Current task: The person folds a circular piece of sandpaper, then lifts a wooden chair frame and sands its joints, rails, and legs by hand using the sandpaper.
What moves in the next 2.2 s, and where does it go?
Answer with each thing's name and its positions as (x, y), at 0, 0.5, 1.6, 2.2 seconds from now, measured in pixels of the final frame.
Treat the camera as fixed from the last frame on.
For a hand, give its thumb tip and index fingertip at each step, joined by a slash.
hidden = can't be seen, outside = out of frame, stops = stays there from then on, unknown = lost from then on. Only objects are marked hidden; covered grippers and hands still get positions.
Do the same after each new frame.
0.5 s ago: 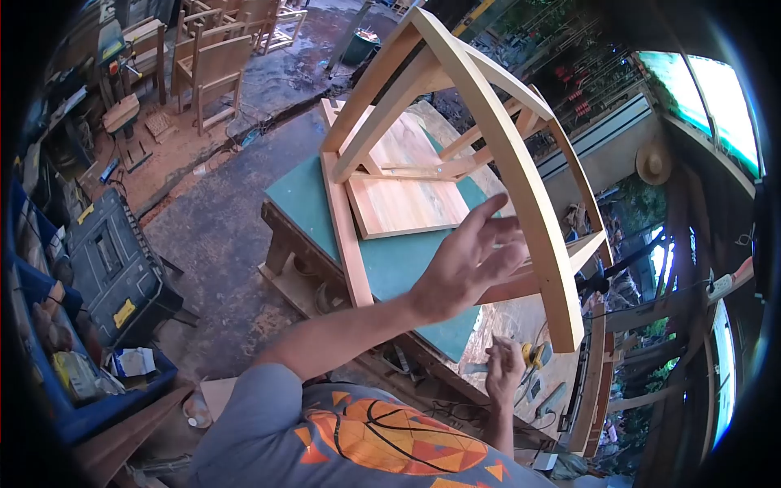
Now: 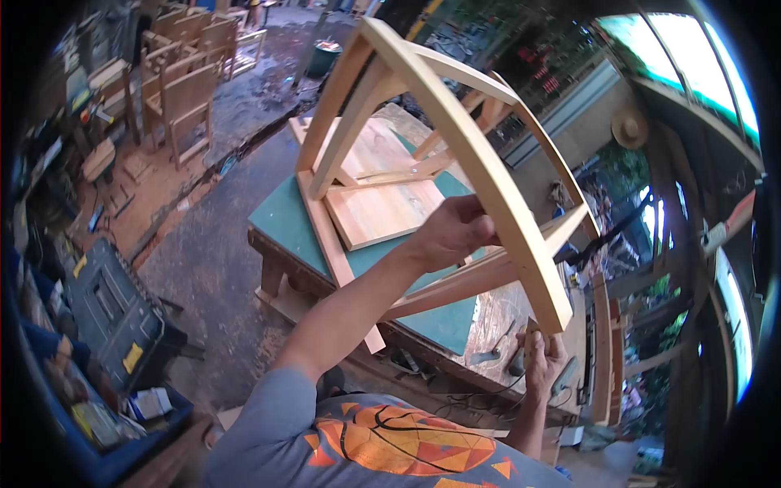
folded piece of sandpaper: (532, 328) (451, 320) (458, 306) (421, 305)
left hand: (498, 224)/(515, 215) (463, 313)/(459, 275) (402, 279)/(423, 279) (379, 286)/(402, 287)
right hand: (537, 335)/(534, 328) (448, 324)/(444, 315) (460, 306)/(454, 297) (419, 318)/(422, 303)

